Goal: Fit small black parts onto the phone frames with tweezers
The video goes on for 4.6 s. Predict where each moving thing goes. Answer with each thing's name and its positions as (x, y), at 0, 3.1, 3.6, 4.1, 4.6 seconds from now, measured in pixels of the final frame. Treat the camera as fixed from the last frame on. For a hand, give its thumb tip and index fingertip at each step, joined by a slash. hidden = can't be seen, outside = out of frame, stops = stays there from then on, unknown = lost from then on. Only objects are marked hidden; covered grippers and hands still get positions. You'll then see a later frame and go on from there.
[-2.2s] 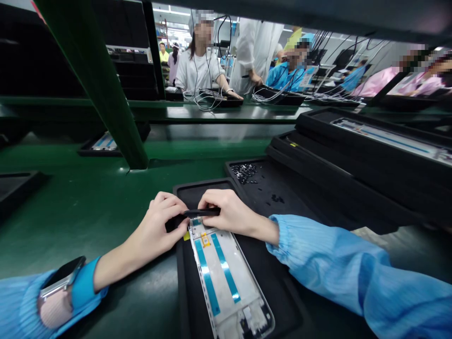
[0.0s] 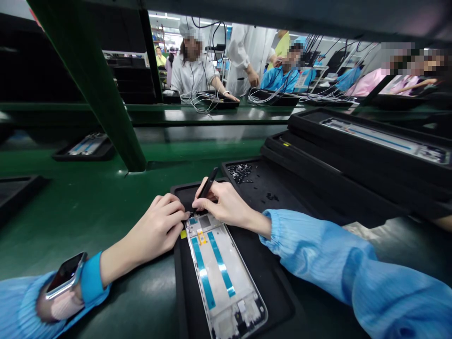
black tweezers: (206, 189) hidden (255, 168) (253, 173) (268, 185)
left hand: (183, 216)/(190, 221) (259, 214)/(255, 211) (259, 210)/(249, 208) (256, 192)/(245, 191) (255, 213)/(238, 201)

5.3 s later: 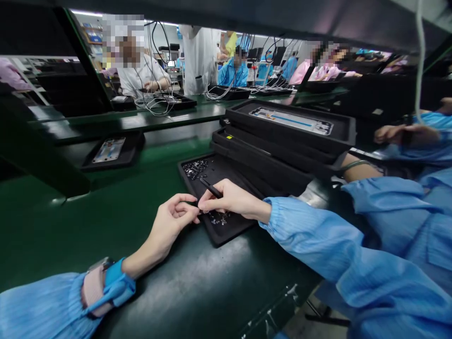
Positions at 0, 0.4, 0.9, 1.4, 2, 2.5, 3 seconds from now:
left hand: (203, 209)/(196, 201) (199, 206)/(194, 199) (195, 203)/(191, 201) (197, 203)/(193, 201) (200, 204)/(193, 202) stops

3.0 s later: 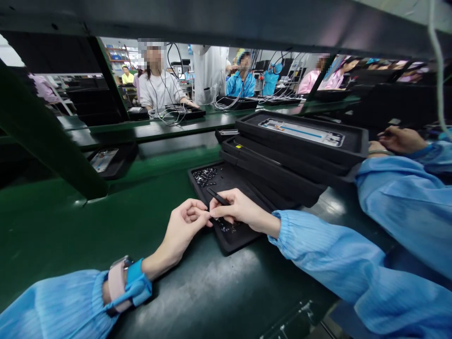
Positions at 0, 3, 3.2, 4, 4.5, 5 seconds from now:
black tweezers: (218, 198) (224, 181) (220, 182) (215, 180) (211, 179) (180, 186)
phone frame with blue strips: hidden hidden hidden (155, 140) (179, 263) (170, 235)
black foam tray: hidden hidden hidden (159, 154) (180, 299) (174, 274)
right hand: (209, 212)/(212, 213) (214, 181)/(216, 174) (215, 182)/(217, 176) (243, 167)/(242, 168) (199, 188)/(199, 189) (171, 202)/(171, 204)

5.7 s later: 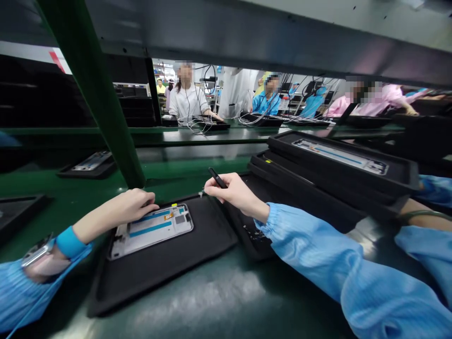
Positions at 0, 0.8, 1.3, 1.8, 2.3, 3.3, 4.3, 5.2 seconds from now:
black tweezers: (218, 179) (209, 195) (206, 199) (200, 209) (197, 213) (202, 231) (201, 235) (200, 225)
phone frame with blue strips: (152, 229) (198, 259) (213, 295) stops
black foam tray: (162, 251) (206, 263) (223, 287) stops
small black part: hidden hidden hidden (187, 217) (186, 219) (188, 243) (188, 244) hidden
left hand: (159, 205)/(155, 205) (161, 205)/(159, 205) (177, 212)/(182, 207) (185, 221)/(187, 222) (184, 221)/(186, 224) (182, 239)/(187, 244) (182, 240)/(188, 245) (185, 245)/(190, 252)
right hand: (206, 190)/(207, 193) (206, 207)/(206, 211) (203, 215)/(203, 219) (191, 218)/(190, 221) (191, 219)/(189, 222) (200, 241)/(197, 244) stops

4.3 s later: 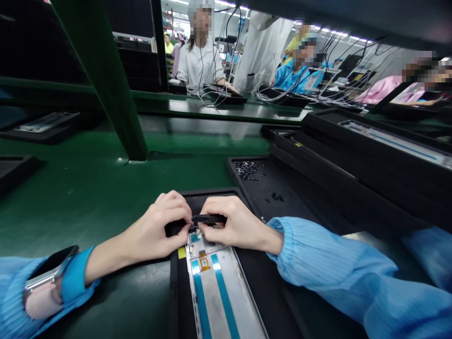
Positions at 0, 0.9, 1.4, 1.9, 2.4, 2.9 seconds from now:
black tweezers: (209, 219) (208, 209) (205, 207) (226, 197) (216, 198) (205, 212)
left hand: (187, 223)/(193, 229) (191, 230)/(196, 237) (197, 241)/(193, 244) (187, 229)/(190, 240) (188, 225)/(188, 238) (187, 225)/(186, 237)
right hand: (205, 225)/(204, 229) (206, 225)/(204, 228) (204, 226)/(203, 227) (204, 199)/(205, 209) (199, 212)/(204, 211) (192, 224)/(195, 223)

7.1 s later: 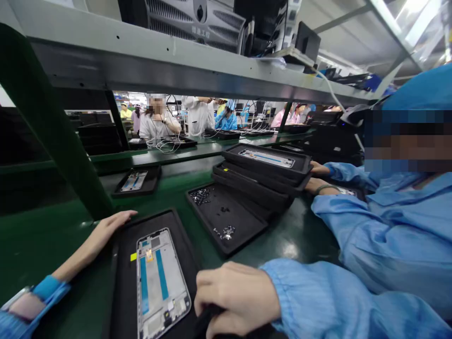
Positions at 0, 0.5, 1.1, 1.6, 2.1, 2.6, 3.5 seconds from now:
black tweezers: (205, 320) (214, 193) (211, 197) (210, 195) (179, 218) (178, 221) (178, 227)
phone frame with blue strips: (160, 281) (186, 277) (188, 281) (191, 287) stops
black foam tray: (157, 281) (188, 275) (189, 278) (191, 285) stops
small black part: hidden hidden hidden (204, 196) (166, 226) (165, 226) (168, 234)
left hand: (129, 210)/(135, 211) (154, 224)/(154, 222) (157, 223)/(158, 222) (152, 218)/(156, 218) (164, 229)/(167, 230) (163, 229)/(164, 230) (163, 233)/(163, 240)
right hand: outside/(198, 321) (211, 198)/(210, 201) (211, 202)/(210, 202) (206, 198)/(205, 199) (169, 222)/(168, 224) (171, 227)/(168, 228) (173, 232)/(167, 233)

